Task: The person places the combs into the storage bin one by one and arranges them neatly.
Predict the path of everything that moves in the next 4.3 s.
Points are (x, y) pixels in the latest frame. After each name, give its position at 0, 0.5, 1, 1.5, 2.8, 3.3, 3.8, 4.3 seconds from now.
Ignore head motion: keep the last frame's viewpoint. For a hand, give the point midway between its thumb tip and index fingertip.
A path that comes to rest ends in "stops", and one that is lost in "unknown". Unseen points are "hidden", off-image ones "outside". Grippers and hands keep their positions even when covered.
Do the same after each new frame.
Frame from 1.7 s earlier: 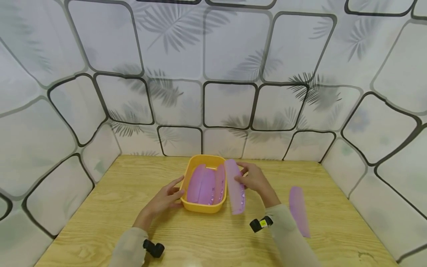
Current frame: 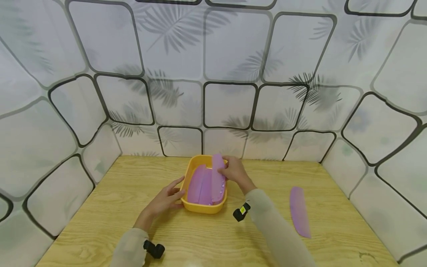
translucent purple comb: (218, 179) (216, 181) (214, 183) (212, 185) stops
right hand: (220, 164) (217, 166) (215, 170) (215, 174) (216, 171) (225, 171) (246, 178) (270, 186)

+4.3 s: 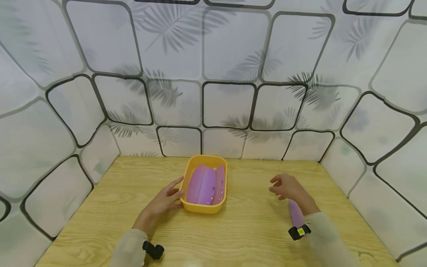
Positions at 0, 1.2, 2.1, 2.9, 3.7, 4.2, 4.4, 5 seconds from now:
translucent purple comb: (297, 213) (298, 213) (281, 212) (281, 211) (274, 204) (263, 197) (256, 194) (234, 185)
right hand: (269, 186) (292, 200) (285, 194) (274, 197) (269, 187) (257, 180) (251, 177) (232, 170)

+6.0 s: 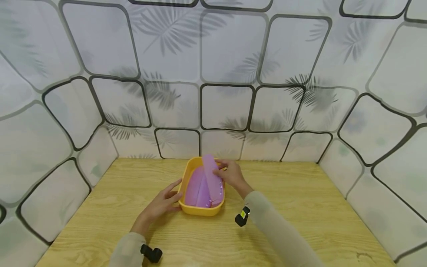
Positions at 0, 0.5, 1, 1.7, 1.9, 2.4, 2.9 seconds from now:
translucent purple comb: (213, 180) (208, 183) (206, 185) (205, 187) (205, 187) (206, 187) hidden
right hand: (214, 166) (209, 169) (207, 172) (209, 176) stops

